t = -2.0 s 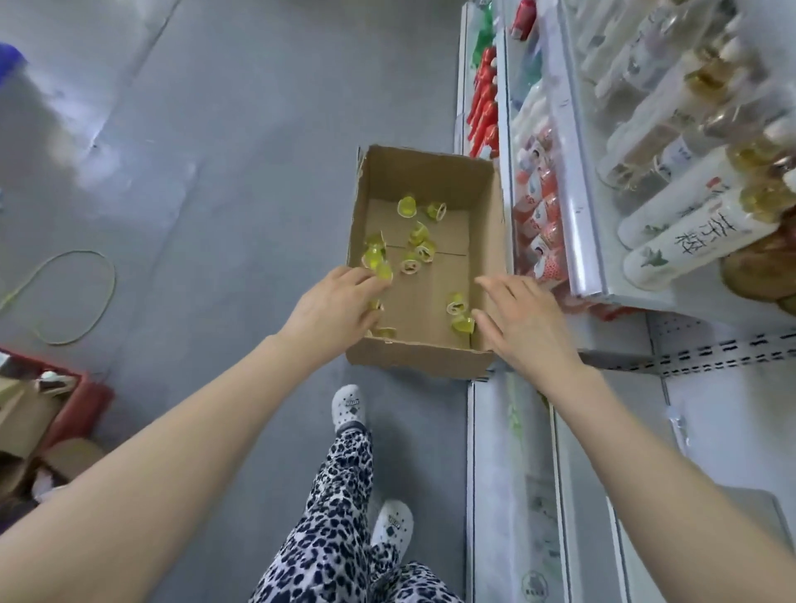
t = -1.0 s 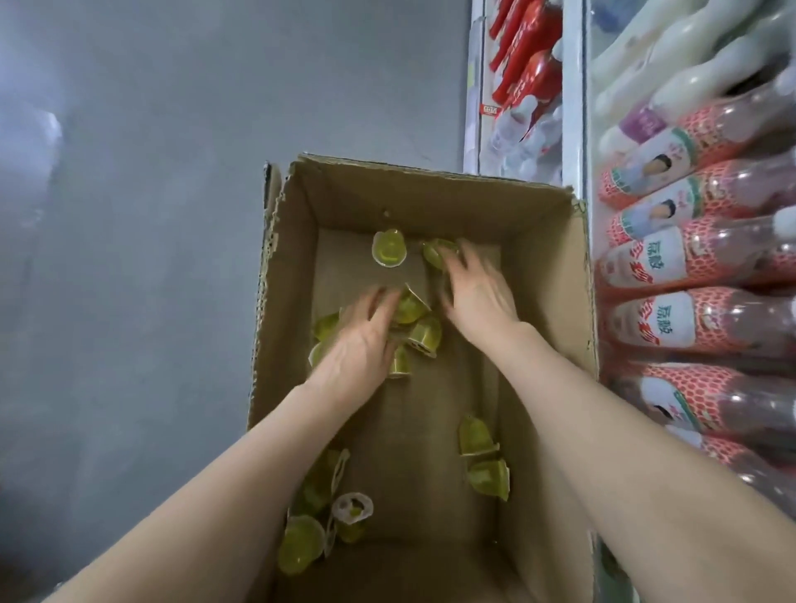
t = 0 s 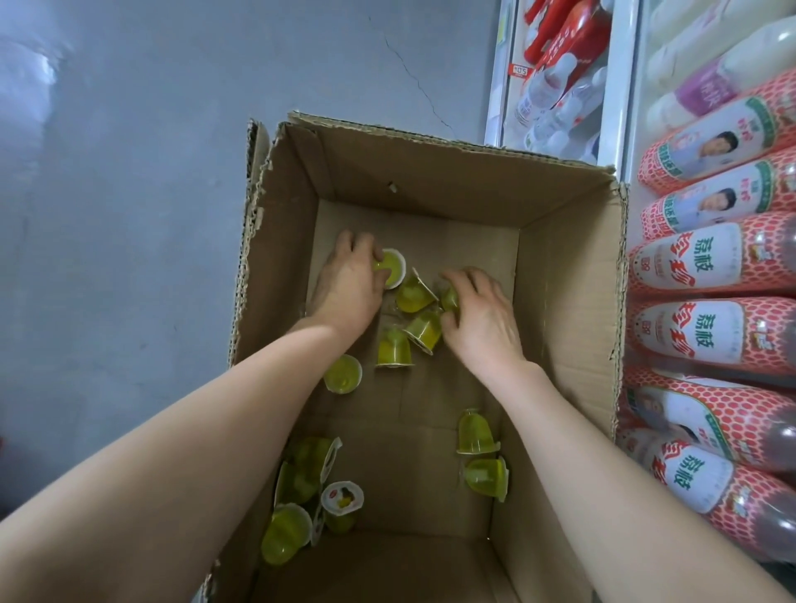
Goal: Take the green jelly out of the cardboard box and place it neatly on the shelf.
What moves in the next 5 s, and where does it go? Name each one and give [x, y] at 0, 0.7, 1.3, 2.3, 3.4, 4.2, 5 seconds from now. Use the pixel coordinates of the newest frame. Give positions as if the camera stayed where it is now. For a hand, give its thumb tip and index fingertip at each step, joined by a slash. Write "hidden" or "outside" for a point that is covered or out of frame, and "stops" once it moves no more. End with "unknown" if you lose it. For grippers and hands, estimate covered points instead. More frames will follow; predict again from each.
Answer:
green jelly cup: [391, 267] [387, 279] [380, 289] [370, 299] hidden hidden hidden
green jelly cup: [414, 293] [414, 293] [436, 252] [424, 275] hidden hidden hidden
green jelly cup: [448, 298] [455, 317] hidden hidden hidden hidden hidden
left hand: [382, 268]/[375, 256] [382, 299]/[383, 263] [375, 311]/[382, 261] [362, 318]/[375, 272] unknown
right hand: [450, 315]/[448, 275] [451, 328]/[457, 286] [449, 299]/[450, 262] [416, 291]/[424, 249] unknown

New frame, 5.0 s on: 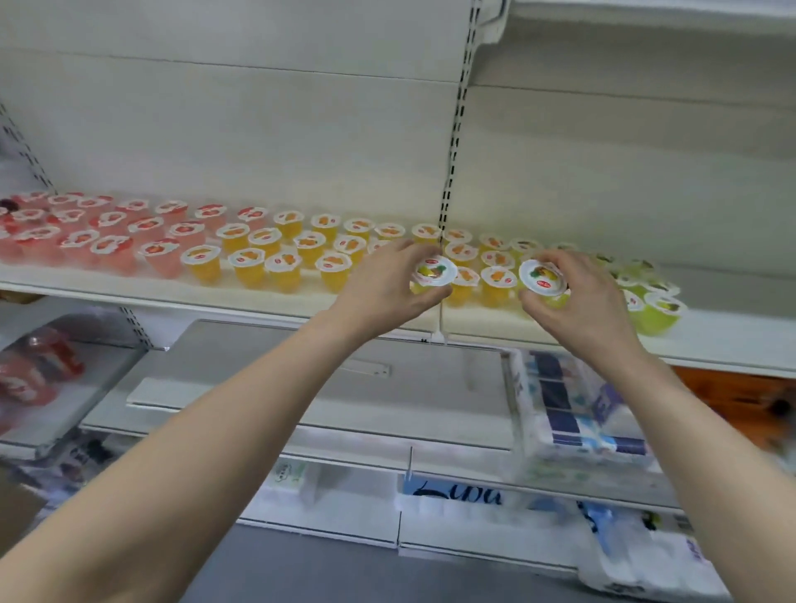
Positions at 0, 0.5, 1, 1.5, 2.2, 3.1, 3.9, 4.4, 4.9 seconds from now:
green jelly cup: [433, 274] [629, 264] [662, 251] [660, 250] [726, 289] [708, 287] hidden hidden hidden
green jelly cup: [544, 281] [754, 261] [709, 283] [682, 269] [695, 266] [695, 266] hidden hidden hidden
left hand: [447, 287]/[438, 250] [652, 276]/[625, 244] [689, 261]/[653, 229] [684, 258]/[654, 228] [711, 298]/[678, 287] [693, 296]/[660, 276] [357, 333]/[328, 316] outside outside
right hand: [524, 292]/[534, 263] [736, 272]/[731, 248] [696, 292]/[696, 272] [674, 283]/[676, 251] [718, 306]/[726, 278] [706, 294]/[709, 275] [421, 305]/[411, 269] [81, 406]/[72, 363] outside

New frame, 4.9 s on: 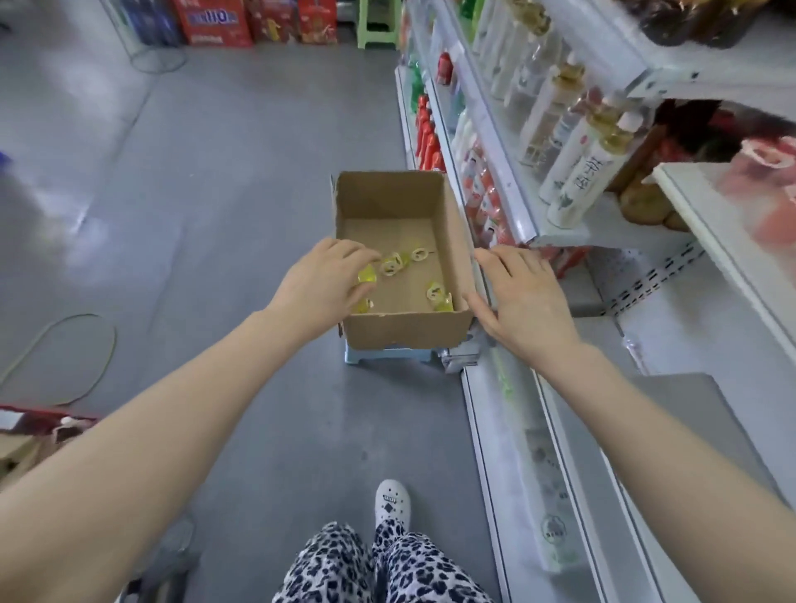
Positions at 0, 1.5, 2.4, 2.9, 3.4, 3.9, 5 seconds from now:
green jelly cup: hidden [372, 295] [402, 275] [557, 424] hidden hidden hidden
green jelly cup: [435, 292] [416, 295] [462, 319] [656, 548] hidden hidden hidden
left hand: [373, 280]/[378, 254] [363, 300]/[373, 290] [406, 300]/[412, 274] [532, 449]/[573, 410] outside unknown
right hand: [473, 290]/[483, 257] [416, 298]/[419, 284] [446, 326]/[464, 303] [619, 543]/[681, 528] unknown

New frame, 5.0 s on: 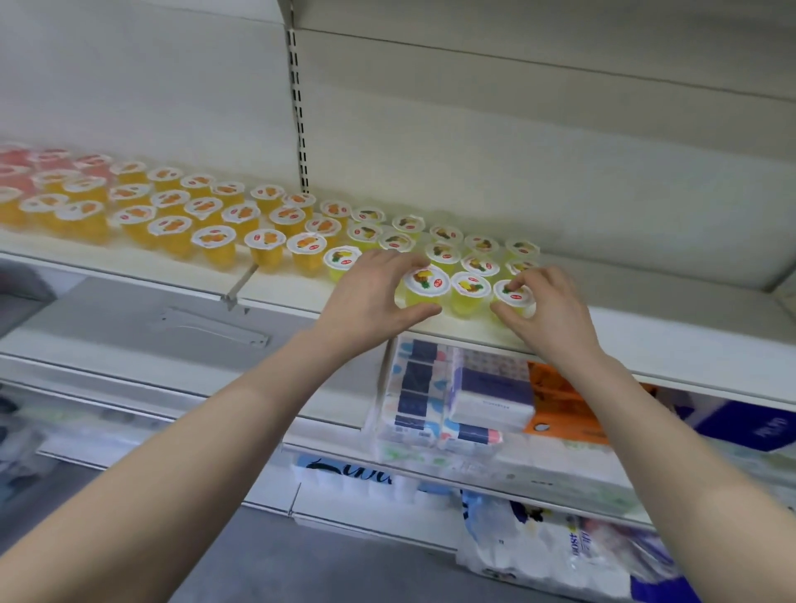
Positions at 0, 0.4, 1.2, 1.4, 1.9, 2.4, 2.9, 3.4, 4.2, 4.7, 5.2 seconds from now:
green jelly cup: [427, 286] [490, 258] [572, 273] [559, 270] [556, 264] stops
left hand: [438, 307]/[424, 262] [493, 286]/[487, 226] [534, 283]/[521, 275] [530, 288]/[519, 275] [524, 288]/[518, 269] [399, 269]/[387, 248] [29, 354]/[32, 325] outside outside outside outside
right hand: [498, 306]/[512, 295] [507, 287]/[511, 242] [563, 290]/[574, 267] [549, 292]/[561, 266] [557, 287]/[564, 257] [468, 264]/[472, 237] [141, 326]/[151, 287] outside outside outside outside

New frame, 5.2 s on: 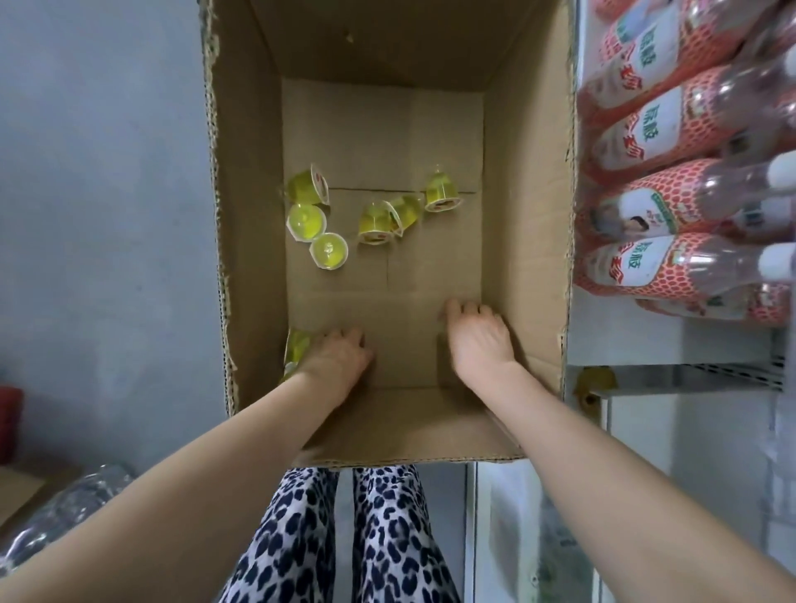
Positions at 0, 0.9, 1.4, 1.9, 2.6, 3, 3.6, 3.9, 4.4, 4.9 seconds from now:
left hand: [338, 368]/[363, 344] outside unknown
right hand: [458, 349]/[457, 321] outside unknown

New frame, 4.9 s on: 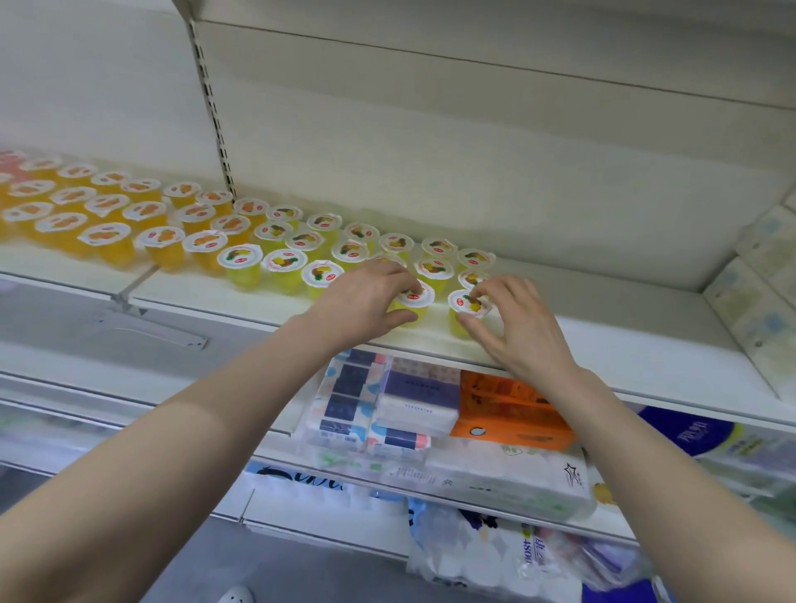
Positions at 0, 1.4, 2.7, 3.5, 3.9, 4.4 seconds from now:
left hand: [415, 311]/[416, 287] outside outside outside outside outside
right hand: [463, 314]/[478, 302] outside outside outside outside outside

